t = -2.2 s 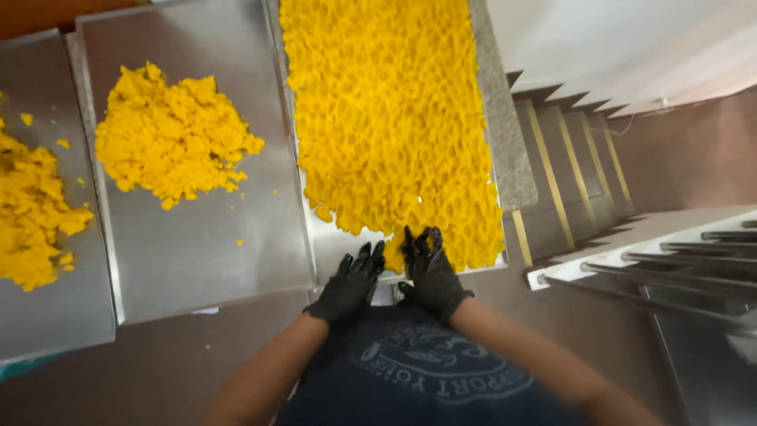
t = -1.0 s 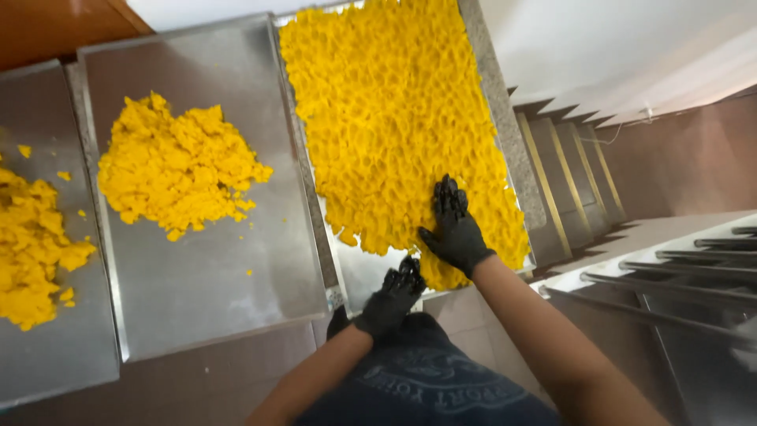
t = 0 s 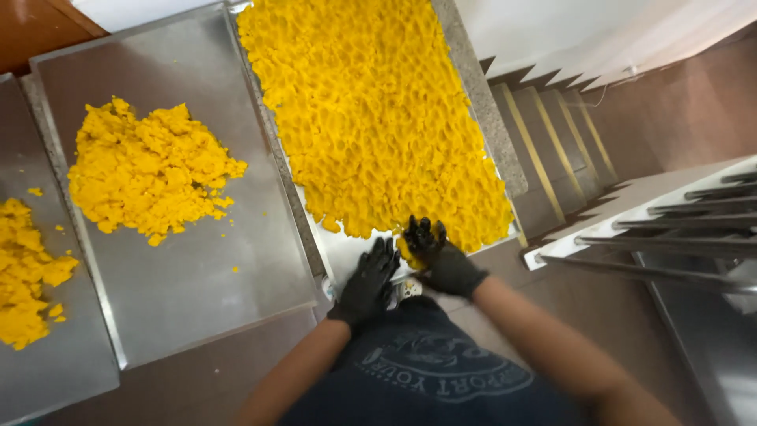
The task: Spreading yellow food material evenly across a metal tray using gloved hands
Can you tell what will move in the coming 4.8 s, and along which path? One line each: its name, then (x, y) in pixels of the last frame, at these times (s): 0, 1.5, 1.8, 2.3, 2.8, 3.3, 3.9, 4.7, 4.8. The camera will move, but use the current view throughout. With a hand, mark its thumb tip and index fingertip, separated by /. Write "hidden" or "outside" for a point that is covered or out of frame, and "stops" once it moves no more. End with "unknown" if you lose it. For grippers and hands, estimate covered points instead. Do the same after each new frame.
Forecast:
handful of yellow dough: hidden hidden hidden hidden (168, 124) (361, 255) (357, 259) (350, 273) (351, 274)
left hand: (392, 286)/(400, 259) (402, 277)/(399, 234) (246, 232)/(206, 181) (235, 156)/(237, 129) (179, 113)/(179, 108) (362, 255)/(361, 230) (345, 274)/(355, 248) (360, 251)/(371, 234) (358, 251)/(371, 230)
right hand: (405, 274)/(405, 237) (420, 258)/(425, 233) (381, 251)/(384, 210) (308, 307)/(309, 266) (372, 304)/(386, 273) (357, 277)/(367, 249) (363, 256)/(360, 239) (339, 283)/(348, 266) (344, 280)/(357, 254)

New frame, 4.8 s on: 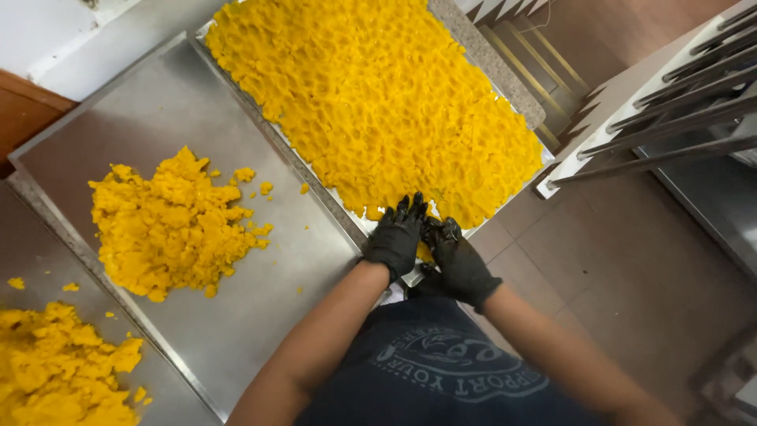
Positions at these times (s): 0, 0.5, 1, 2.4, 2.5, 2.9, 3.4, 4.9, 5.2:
left hand: (419, 227)/(426, 202) (384, 235)/(388, 207) (350, 213)/(347, 167) (402, 260)/(412, 237) (389, 251)/(401, 219) (383, 256)/(394, 221) (404, 271)/(405, 233) (403, 173)/(392, 134) (400, 141)/(387, 122)
right hand: (421, 258)/(427, 229) (418, 228)/(418, 203) (404, 234)/(408, 199) (419, 271)/(424, 238) (410, 280)/(418, 244) (408, 290)/(415, 247) (413, 255)/(427, 219) (415, 194)/(414, 166) (410, 160)/(403, 131)

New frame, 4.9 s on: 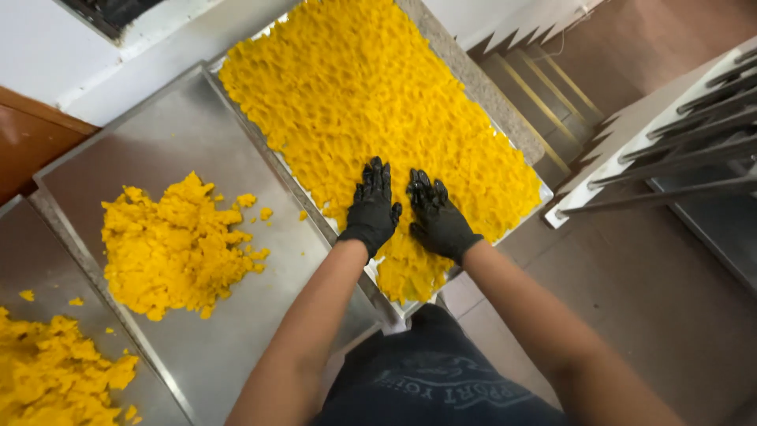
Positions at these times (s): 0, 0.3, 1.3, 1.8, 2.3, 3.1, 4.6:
left hand: (398, 203)/(389, 166) (395, 174)/(384, 155) (404, 173)/(394, 131) (411, 161)/(394, 128) (400, 165)/(384, 134) (392, 196)/(375, 170) (394, 265)/(370, 225)
right hand: (410, 225)/(410, 198) (404, 192)/(398, 165) (423, 147)/(422, 116) (419, 150)/(417, 112) (402, 160)/(396, 130) (392, 193)/(378, 164) (392, 282)/(379, 254)

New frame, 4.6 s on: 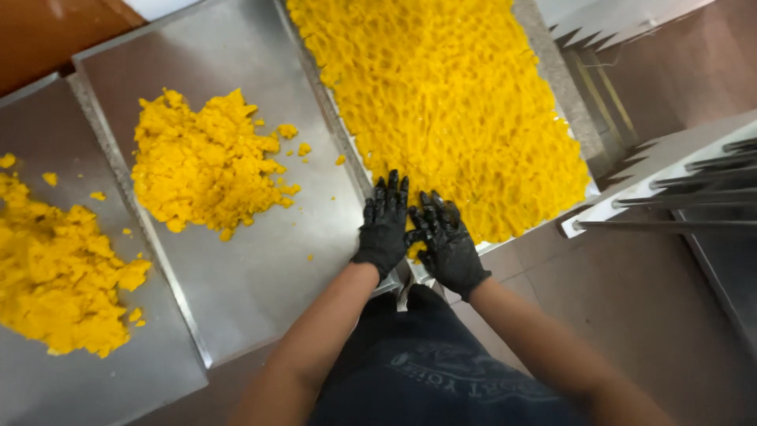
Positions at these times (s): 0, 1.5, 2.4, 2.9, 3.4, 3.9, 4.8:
left hand: (421, 233)/(406, 187) (439, 251)/(447, 209) (434, 218)/(441, 187) (426, 176)/(413, 134) (424, 97)/(403, 64) (412, 89)/(388, 61) (356, 17)/(338, 10)
right hand: (418, 248)/(413, 217) (439, 273)/(447, 237) (440, 217)/(445, 186) (441, 183)/(438, 152) (437, 110)/(428, 71) (450, 88)/(436, 49) (418, 46)/(410, 24)

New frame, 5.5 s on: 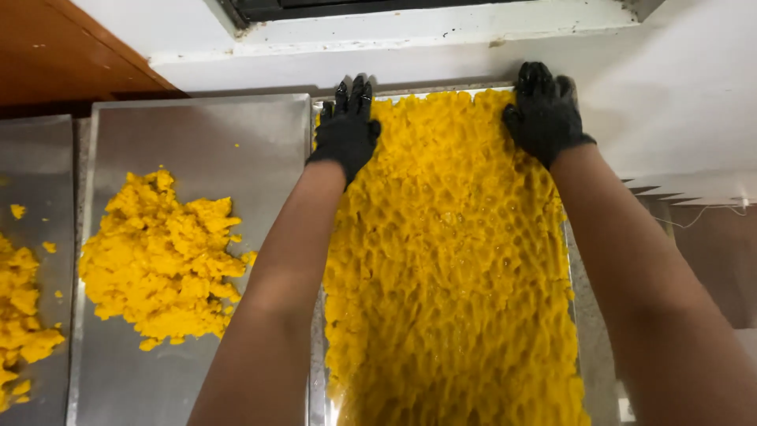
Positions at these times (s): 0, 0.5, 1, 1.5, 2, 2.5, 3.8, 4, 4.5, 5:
left hand: (375, 125)/(372, 83) (401, 142)/(390, 94) (409, 182)/(393, 134) (404, 233)/(387, 189) (373, 270)/(354, 234) (370, 291)/(343, 243) (403, 344)/(392, 290) (404, 342)/(392, 288) (400, 372)/(386, 317) outside/(415, 373)
right hand: (505, 110)/(517, 65) (480, 123)/(486, 93) (503, 155)/(487, 143) (455, 259)/(457, 213) (412, 290)/(419, 238) (376, 286)/(367, 252) (440, 341)/(448, 296) (441, 336)/(445, 289) (483, 335)/(494, 294) outside/(427, 381)

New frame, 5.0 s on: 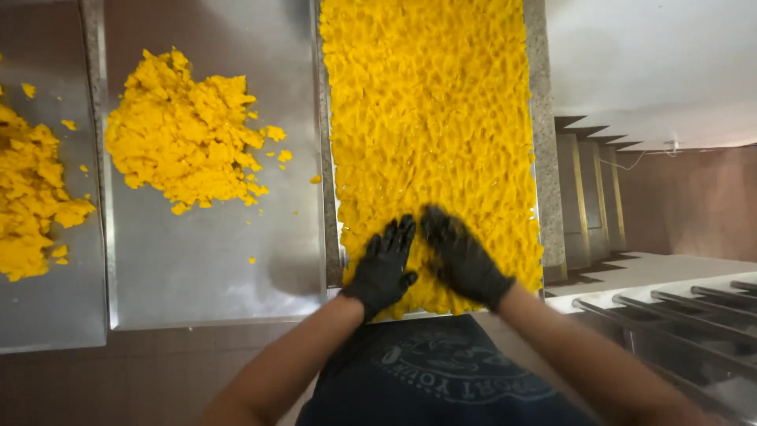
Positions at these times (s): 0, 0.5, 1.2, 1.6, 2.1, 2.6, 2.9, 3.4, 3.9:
left hand: (415, 270)/(413, 224) (419, 290)/(421, 251) (418, 324)/(410, 278) (448, 313)/(454, 275) (419, 250)/(413, 207) (419, 185)/(414, 142) (421, 200)/(411, 155) (403, 286)/(400, 246) (326, 355)/(311, 325)
right hand: (429, 260)/(426, 219) (435, 295)/(436, 253) (481, 295)/(489, 261) (461, 296)/(467, 258) (465, 259)/(478, 218) (432, 185)/(441, 142) (421, 197)/(430, 156) (424, 265)/(421, 228) (413, 294)/(402, 259)

